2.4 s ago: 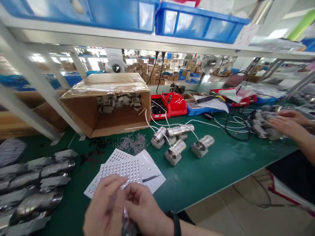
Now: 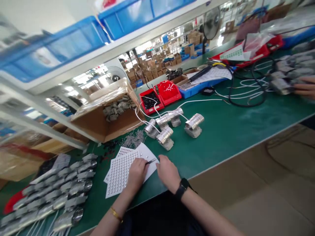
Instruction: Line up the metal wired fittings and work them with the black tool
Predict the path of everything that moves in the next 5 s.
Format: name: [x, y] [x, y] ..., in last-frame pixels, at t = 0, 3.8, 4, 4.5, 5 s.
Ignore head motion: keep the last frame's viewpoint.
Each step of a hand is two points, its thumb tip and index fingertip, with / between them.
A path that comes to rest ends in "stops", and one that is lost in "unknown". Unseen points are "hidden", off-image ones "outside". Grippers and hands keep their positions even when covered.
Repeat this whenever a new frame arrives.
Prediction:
metal wired fitting: [165, 137] [165, 137] [165, 137] [162, 142] [147, 146]
metal wired fitting: [194, 125] [200, 125] [197, 124] [203, 109] [190, 109]
black tweezers: [150, 162] hidden [117, 175] stops
left hand: [147, 165]/[149, 165] [123, 164]/[120, 159] [159, 158]/[148, 144] [162, 151]/[157, 141] [149, 151]/[142, 147]
right hand: [158, 164]/[158, 162] [188, 133]/[200, 126] [186, 133]/[196, 129] [193, 117]/[202, 115] [183, 118]/[188, 115]

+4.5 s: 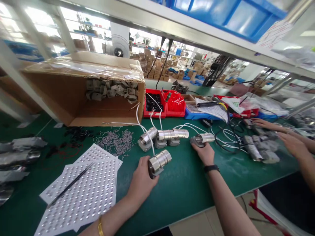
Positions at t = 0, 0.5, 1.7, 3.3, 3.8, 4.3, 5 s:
black electric screwdriver: [207, 104] [207, 104] [207, 104] [215, 99] [219, 104] outside outside
metal wired fitting: [159, 163] [137, 159] [126, 145] hidden hidden hidden [150, 181]
metal wired fitting: [204, 139] [192, 134] [186, 133] [213, 156] [213, 156] [213, 156] [221, 160]
metal wired fitting: [148, 138] [148, 138] [151, 139] hidden hidden [173, 168] [172, 173]
metal wired fitting: [179, 136] [179, 136] [177, 132] hidden [204, 162] stops
left hand: [155, 174]/[153, 158] [138, 167]/[129, 156] [153, 143]/[155, 128] unknown
right hand: [192, 143]/[199, 144] [182, 140]/[187, 138] [177, 139]/[173, 129] [200, 97]/[203, 98] [219, 94]/[217, 96] outside outside

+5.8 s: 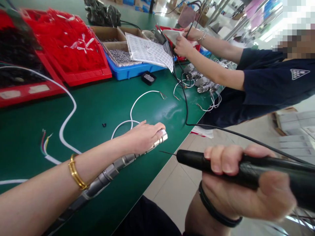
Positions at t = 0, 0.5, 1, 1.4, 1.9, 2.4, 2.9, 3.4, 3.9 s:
black electric screwdriver: [251, 172] [244, 160] [227, 145] [216, 186] [203, 184] [193, 176] hidden hidden hidden
metal wired fitting: [134, 156] [134, 156] [134, 156] [134, 156] [134, 156] [134, 156] [134, 156] [136, 149] [134, 150]
left hand: [164, 132]/[165, 135] [163, 133]/[164, 135] [162, 135]/[162, 137] [163, 133]/[161, 135] [164, 133]/[162, 135] [164, 134]/[162, 137] [160, 131]/[156, 126] [136, 149]/[133, 145] [137, 150]/[129, 148]
right hand: [265, 170]/[245, 154] [257, 158]/[235, 144] [204, 134]/[205, 133] unknown

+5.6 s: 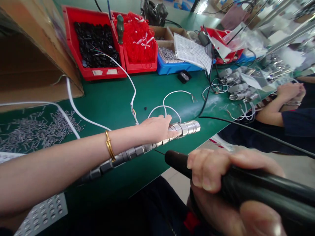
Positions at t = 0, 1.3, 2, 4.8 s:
black electric screwdriver: [241, 187] [196, 195] hidden hidden
metal wired fitting: [121, 159] [121, 159] [121, 159] [112, 161]
metal wired fitting: [147, 147] [151, 144] [149, 144] [136, 153]
left hand: [179, 132]/[169, 126] [160, 145]/[155, 138] [159, 146]/[154, 138] [129, 158]/[127, 145]
right hand: [255, 187]/[234, 156] [216, 206]/[208, 175] unknown

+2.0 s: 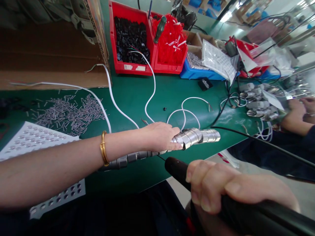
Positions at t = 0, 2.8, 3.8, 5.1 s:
metal wired fitting: [140, 156] [134, 153] [141, 152] [142, 150]
metal wired fitting: [170, 144] [163, 150] stops
left hand: [183, 148]/[176, 139] [155, 154]/[151, 141] [153, 156]/[160, 142] [152, 157]/[156, 145]

